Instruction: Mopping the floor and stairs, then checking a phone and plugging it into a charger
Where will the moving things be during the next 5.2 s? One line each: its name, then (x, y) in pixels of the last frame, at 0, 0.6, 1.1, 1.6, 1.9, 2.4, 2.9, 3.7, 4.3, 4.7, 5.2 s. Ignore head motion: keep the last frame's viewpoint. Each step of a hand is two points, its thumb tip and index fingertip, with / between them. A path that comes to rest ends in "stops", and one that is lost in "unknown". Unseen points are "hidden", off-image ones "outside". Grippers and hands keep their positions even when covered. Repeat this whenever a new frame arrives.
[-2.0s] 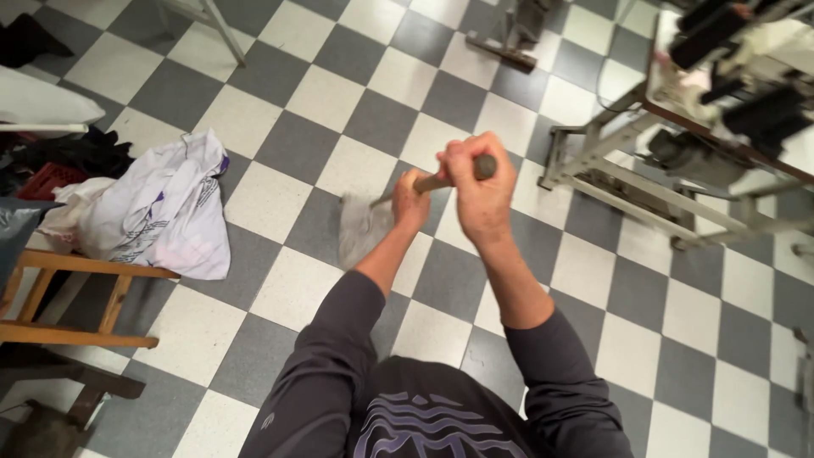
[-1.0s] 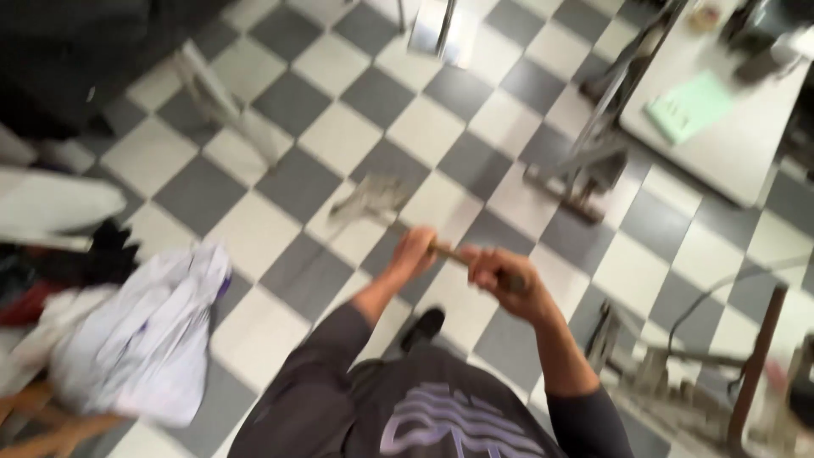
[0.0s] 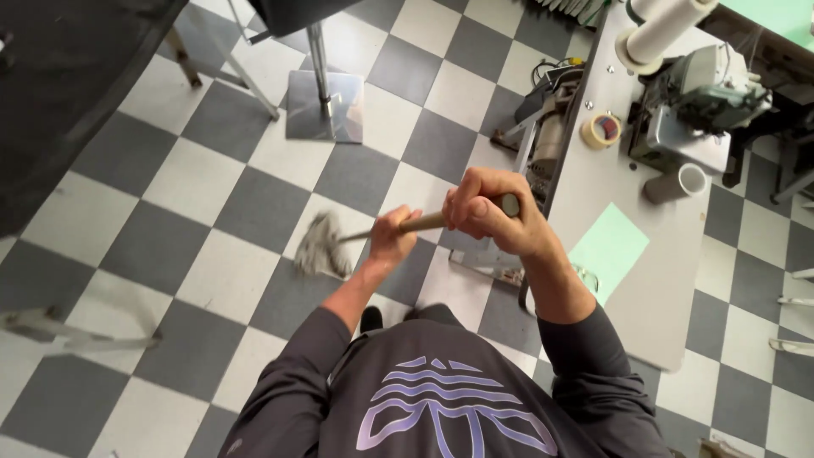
wooden-handled mop: (382, 230) outside outside outside outside outside outside outside outside stops
left hand: (420, 214)/(407, 228) (488, 26)/(475, 39) outside outside outside outside outside outside outside outside outside
right hand: (467, 204)/(457, 225) outside outside outside outside outside outside outside outside outside outside

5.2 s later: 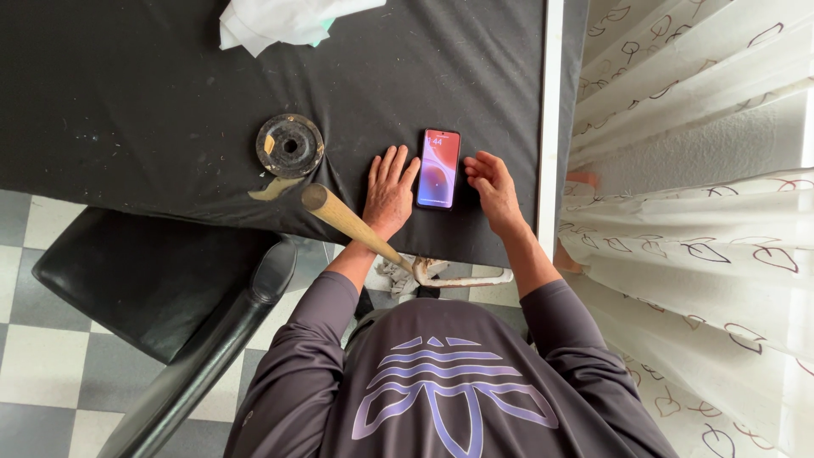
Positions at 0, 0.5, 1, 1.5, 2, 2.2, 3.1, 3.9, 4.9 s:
black smartphone: (439, 168) (439, 168) (439, 168) (439, 168) (439, 168) (439, 168) (439, 168) (443, 176) (497, 347)
left hand: (405, 187)/(417, 159) (406, 187)/(418, 160) (407, 186)/(418, 160) (407, 186)/(419, 160) (406, 184)/(420, 160) (406, 184)/(420, 161) (407, 185)/(421, 162) (408, 186)/(424, 163) (355, 222)/(397, 240)
right hand: (478, 184)/(479, 153) (473, 182)/(470, 153) (477, 183)/(473, 153) (477, 184)/(473, 153) (475, 181)/(475, 153) (475, 181)/(473, 154) (474, 183)/(475, 156) (458, 178)/(463, 160) (509, 369)/(520, 356)

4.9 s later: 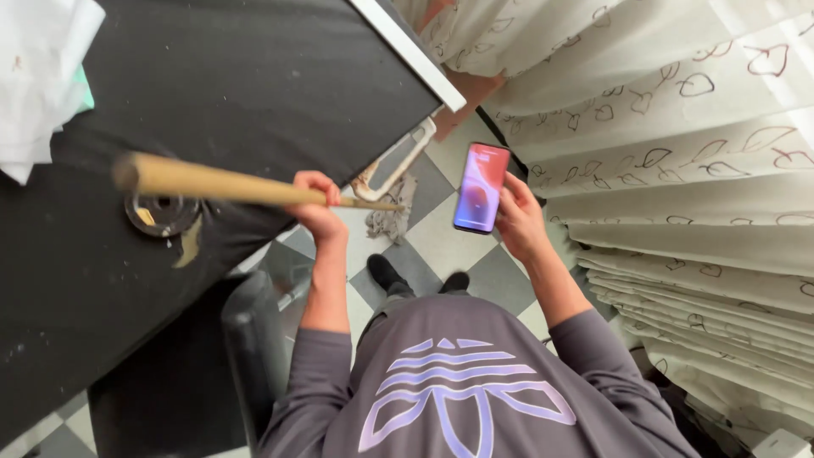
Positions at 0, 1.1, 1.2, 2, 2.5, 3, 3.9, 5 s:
wooden-handled mop: (312, 196) (510, 277) (499, 275) hidden hidden hidden hidden hidden
black smartphone: (481, 188) (557, 307) (567, 311) (729, 408) (651, 342) (603, 329) (621, 339) (732, 420)
extension cord with yellow socket: hidden (597, 353) (597, 353) (597, 353) (597, 353) (597, 353) (599, 350) outside
thin black charging cable: hidden (555, 358) (555, 358) (555, 358) (555, 358) (555, 358) (575, 374) (755, 455)
left hand: (272, 202)/(323, 186) (516, 273)/(518, 280) (532, 271)/(539, 265) (743, 390)/(716, 420) (663, 339)/(636, 342) (609, 324)/(593, 327) (625, 334)/(607, 337) (734, 407)/(704, 415)
right hand: (499, 191)/(499, 175) (571, 321)/(577, 308) (580, 325)/(585, 311) (698, 417)/(706, 407) (600, 393)/(597, 393) (545, 361)/(545, 366) (597, 341)/(592, 355) outside/(710, 456)

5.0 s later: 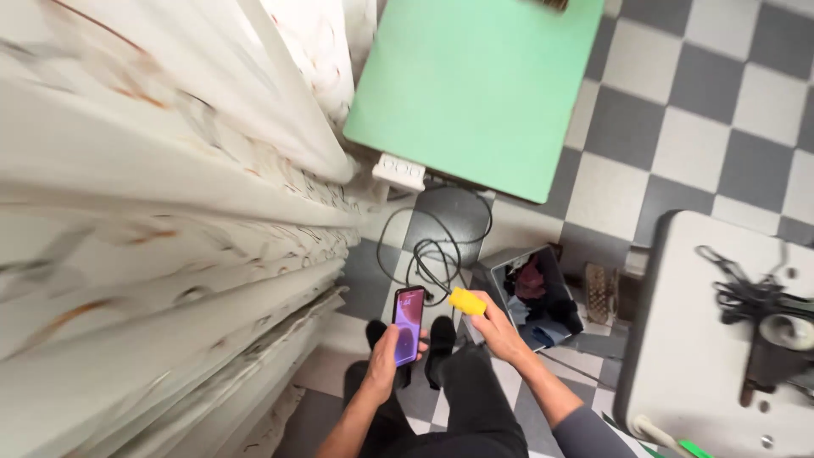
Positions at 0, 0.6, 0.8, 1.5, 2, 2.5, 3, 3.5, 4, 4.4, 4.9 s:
black smartphone: (408, 326) (312, 364) (319, 351) (407, 132) (393, 107) (387, 102) stops
white charger adapter: hidden (401, 235) (382, 174) (523, 113) (492, 119) (493, 114) (502, 135) (506, 87) (494, 67) (488, 76) (485, 85)
extension cord with yellow socket: (467, 302) (403, 186) (373, 127) (505, 80) (487, 90) (486, 85) (468, 97) (456, 84) (450, 72) stops
thin black charging cable: (430, 261) (400, 302) (380, 246) (447, 116) (429, 121) (430, 119) (481, 104) (449, 122) (436, 113) (436, 116) (438, 121)
left hand: (392, 326)/(420, 331) (289, 367)/(338, 358) (295, 359)/(347, 349) (388, 142)/(416, 144) (380, 89)/(387, 123) (395, 108)/(380, 100) (451, 115)/(468, 88) (446, 106)/(459, 83) (441, 93)/(455, 71) (436, 95)/(453, 70) (439, 100)/(454, 73)
right hand: (469, 316)/(460, 294) (409, 198)/(379, 194) (381, 131)/(363, 147) (514, 85)/(497, 104) (498, 96)/(480, 111) (500, 93)/(483, 108) (510, 123)/(495, 124) (515, 97)/(516, 106) (496, 76)/(512, 78) (490, 84)/(506, 82) (488, 86)/(502, 91)

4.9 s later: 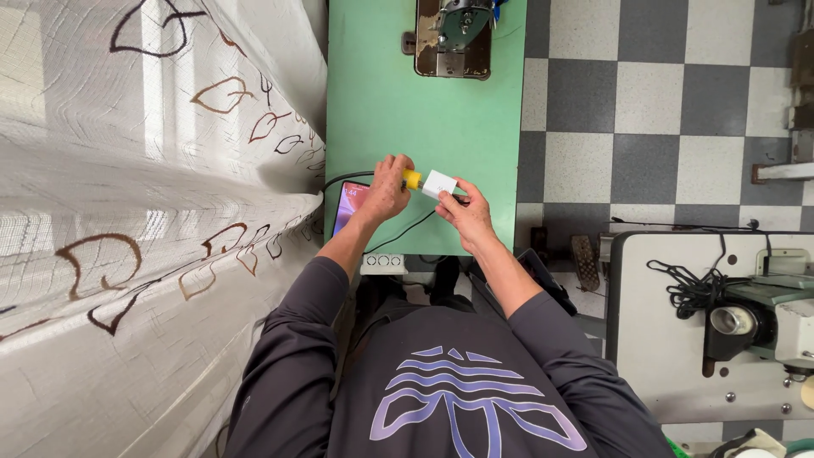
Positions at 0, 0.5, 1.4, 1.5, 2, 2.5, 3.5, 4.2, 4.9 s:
black smartphone: (350, 209) (350, 209) (350, 209) (350, 209) (350, 209) (350, 209) (350, 209) (370, 216) (401, 215)
white charger adapter: (439, 186) (446, 185) (436, 165) stops
extension cord with yellow socket: (410, 178) (426, 180) (408, 163) stops
thin black charging cable: (407, 230) (411, 229) (435, 213) (435, 217) (452, 200) (469, 204) (516, 154) (512, 154) (508, 167)
left hand: (402, 194)/(409, 171) (415, 192)/(423, 172) (411, 251)/(410, 240) (414, 249)/(414, 244) (449, 193)/(443, 191) (413, 295)/(416, 300) (377, 235)/(359, 223) (393, 229)/(347, 220) (399, 214)/(390, 212)
right hand: (442, 190)/(455, 179) (449, 188)/(460, 182) (466, 184)/(480, 166) (459, 199)/(462, 178) (441, 272)/(431, 256) (518, 141)/(510, 151) (492, 191)/(478, 195) (484, 224)/(472, 226) (465, 245)/(458, 253)

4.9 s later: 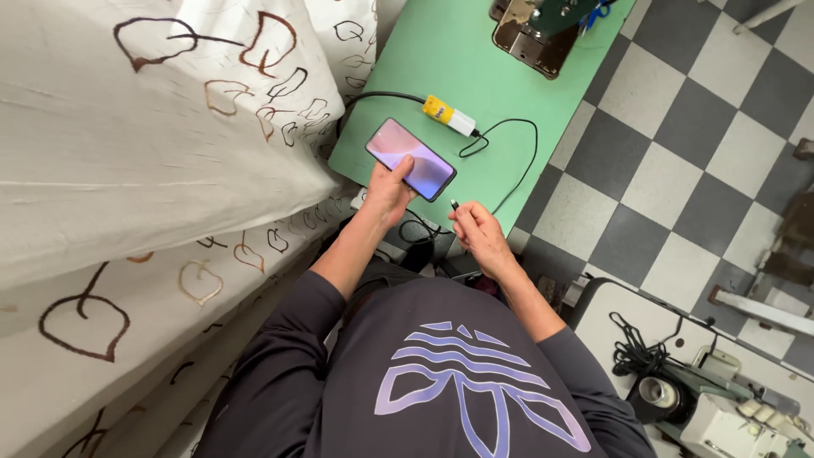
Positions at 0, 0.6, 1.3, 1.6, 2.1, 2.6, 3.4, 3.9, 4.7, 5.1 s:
black smartphone: (411, 159) (426, 163) (428, 163) (437, 156) (451, 164) (447, 168) (453, 178) (456, 181) (461, 189) (461, 187)
left hand: (409, 157)/(401, 153) (424, 157)/(420, 153) (426, 158)/(419, 153) (441, 157)/(431, 146) (457, 170)/(445, 150) (419, 149)/(443, 148) (438, 153)/(442, 160) (439, 157)/(440, 166) (451, 164)/(451, 173) (449, 161)/(452, 170)
right hand: (461, 208)/(450, 214) (466, 200)/(458, 207) (467, 202)/(460, 212) (465, 206)/(459, 217) (458, 213)/(451, 219) (451, 219)/(445, 220) (469, 231)/(450, 223) (471, 229)/(449, 222) (484, 226)/(476, 210) (482, 229)/(463, 221)

